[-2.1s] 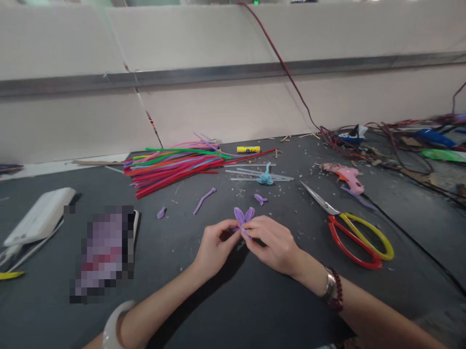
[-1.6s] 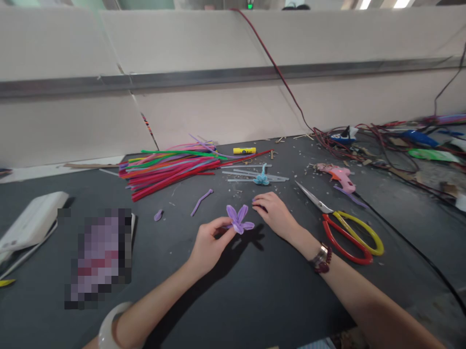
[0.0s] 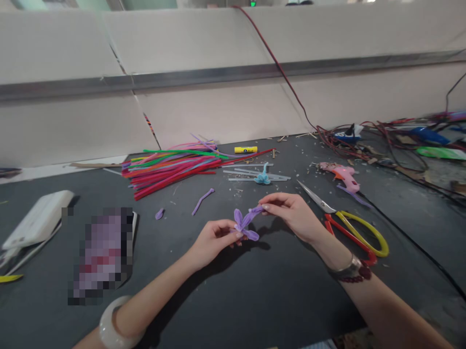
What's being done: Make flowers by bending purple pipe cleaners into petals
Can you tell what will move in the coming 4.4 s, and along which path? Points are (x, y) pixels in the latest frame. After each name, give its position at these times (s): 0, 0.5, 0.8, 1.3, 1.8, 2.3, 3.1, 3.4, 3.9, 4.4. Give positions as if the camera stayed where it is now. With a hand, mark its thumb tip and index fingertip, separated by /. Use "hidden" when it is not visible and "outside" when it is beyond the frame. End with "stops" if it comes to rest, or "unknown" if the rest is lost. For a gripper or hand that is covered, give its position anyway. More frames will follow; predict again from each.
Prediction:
purple pipe cleaner flower: (245, 226) (251, 240) (251, 245) (249, 245) (252, 247) (245, 234) (248, 240) (246, 235) (247, 236) (243, 227)
small purple pipe cleaner piece: (258, 209) (248, 220) (246, 228) hidden hidden hidden hidden hidden hidden hidden
left hand: (243, 234)/(245, 237) (249, 247)/(250, 248) (251, 252)/(253, 252) (250, 250)/(252, 250) (250, 251)/(252, 248) (242, 239)/(244, 247) (244, 240)/(246, 239) (241, 234)/(241, 232) (242, 237)/(240, 239) (237, 229)/(237, 231)
right hand: (264, 208)/(260, 203) (260, 216)/(252, 217) (255, 230)/(244, 238) (248, 233)/(236, 242) (249, 238)/(239, 249) (260, 206)/(250, 202) (245, 224)/(244, 227) (244, 218)/(243, 222) (239, 211)/(239, 221) (247, 219)/(244, 216)

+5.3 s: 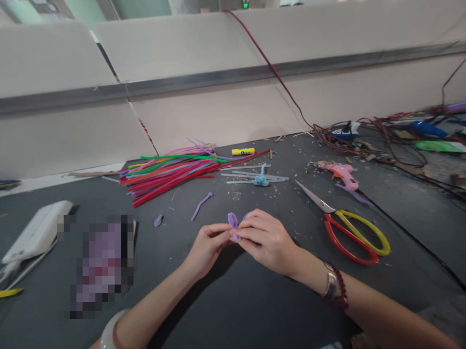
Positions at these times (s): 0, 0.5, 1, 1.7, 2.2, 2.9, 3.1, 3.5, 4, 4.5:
purple pipe cleaner flower: (235, 227) (233, 226) (237, 226) (233, 223) (239, 228) (245, 240) (243, 237) (235, 224) (235, 221) (233, 219)
left hand: (237, 233)/(239, 233) (233, 229)/(235, 225) (242, 239)/(243, 232) (231, 226)/(230, 229) (236, 230)/(234, 232) (242, 238)/(243, 241) (240, 236)/(240, 237) (233, 229)/(233, 229) (235, 229)/(237, 226) (231, 225)/(232, 224)
right hand: (238, 237)/(230, 240) (238, 237)/(230, 236) (241, 233)/(233, 234) (245, 224)/(238, 216) (243, 223)/(241, 225) (242, 235)/(239, 230) (241, 231)/(236, 230) (240, 243)/(236, 228) (241, 225)/(239, 219) (243, 215)/(242, 221)

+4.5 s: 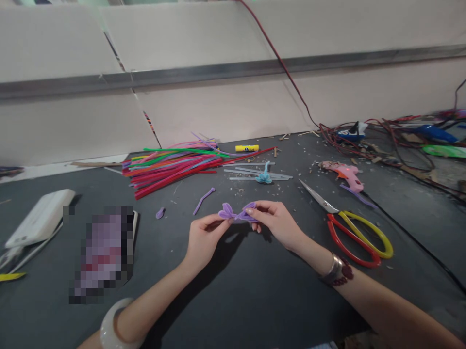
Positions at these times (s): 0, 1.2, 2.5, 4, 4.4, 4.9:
left hand: (233, 221)/(234, 219) (239, 228)/(240, 226) (243, 231)/(245, 240) (237, 225)/(240, 228) (238, 227)/(246, 233) (237, 227)/(246, 230)
right hand: (247, 211)/(245, 217) (244, 218)/(239, 217) (246, 216)/(240, 215) (243, 222)/(239, 216) (243, 222)/(238, 230) (243, 225)/(236, 227)

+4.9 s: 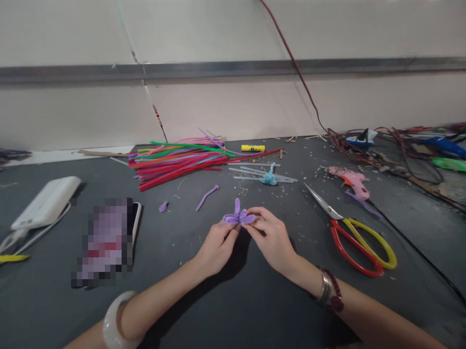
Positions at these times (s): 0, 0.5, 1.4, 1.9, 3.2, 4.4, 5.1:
purple pipe cleaner flower: (238, 215) (238, 221) (239, 228) (237, 232) (242, 221) (243, 218) (249, 209)
left hand: (241, 226)/(249, 229) (236, 236)/(248, 229) (237, 237)/(242, 244) (237, 238)/(241, 245) (235, 213)/(234, 214) (233, 208)/(237, 207) (237, 225)/(242, 222)
right hand: (246, 225)/(239, 226) (245, 228)/(238, 229) (250, 234)/(237, 227) (247, 233)/(235, 231) (246, 226)/(242, 227) (246, 225)/(242, 225) (249, 218)/(247, 217)

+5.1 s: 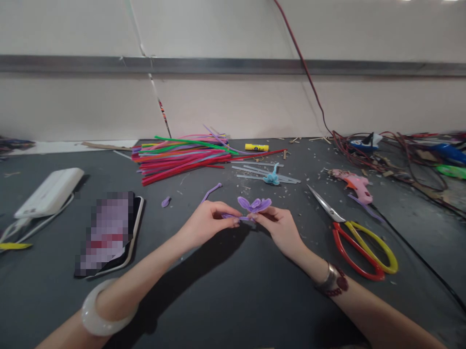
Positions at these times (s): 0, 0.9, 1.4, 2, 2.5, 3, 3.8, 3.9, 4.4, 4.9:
purple pipe cleaner flower: (252, 207) (250, 209) (251, 209) (252, 208) (250, 210) (253, 211) (241, 229) (241, 229) (240, 225) (237, 230)
left hand: (240, 223)/(244, 220) (239, 211)/(240, 208) (239, 212)/(241, 207) (239, 211)/(235, 213) (239, 211)/(234, 216) (243, 214)/(236, 220) (246, 222)/(246, 225) (245, 220)/(244, 223) (243, 214)/(244, 217) (240, 223)/(246, 222)
right hand: (252, 216)/(249, 215) (251, 219)/(246, 214) (250, 220)/(246, 216) (252, 217)/(248, 215) (249, 221)/(245, 215) (249, 222)/(246, 220) (242, 241)/(237, 234) (242, 240)/(237, 236) (243, 237)/(239, 234) (242, 240)/(237, 238)

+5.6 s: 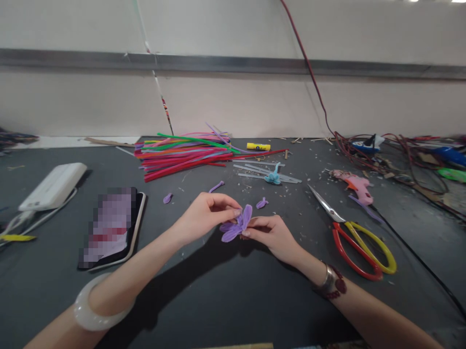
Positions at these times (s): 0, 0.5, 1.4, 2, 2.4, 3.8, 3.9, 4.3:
purple pipe cleaner flower: (238, 224) (237, 224) (238, 222) (242, 219) (251, 209) (282, 179) (280, 180) (271, 186)
left hand: (242, 213)/(243, 213) (240, 211)/(242, 213) (240, 211)/(242, 209) (240, 213)/(243, 210) (248, 225)/(250, 219) (264, 208)/(264, 207) (261, 205)/(264, 206) (261, 199)/(264, 199)
right hand: (244, 235)/(238, 233) (243, 235)/(238, 233) (245, 233)/(242, 232) (248, 227)/(245, 227) (253, 215)/(250, 216) (280, 188)/(274, 186) (278, 189)/(273, 187) (271, 195)/(267, 192)

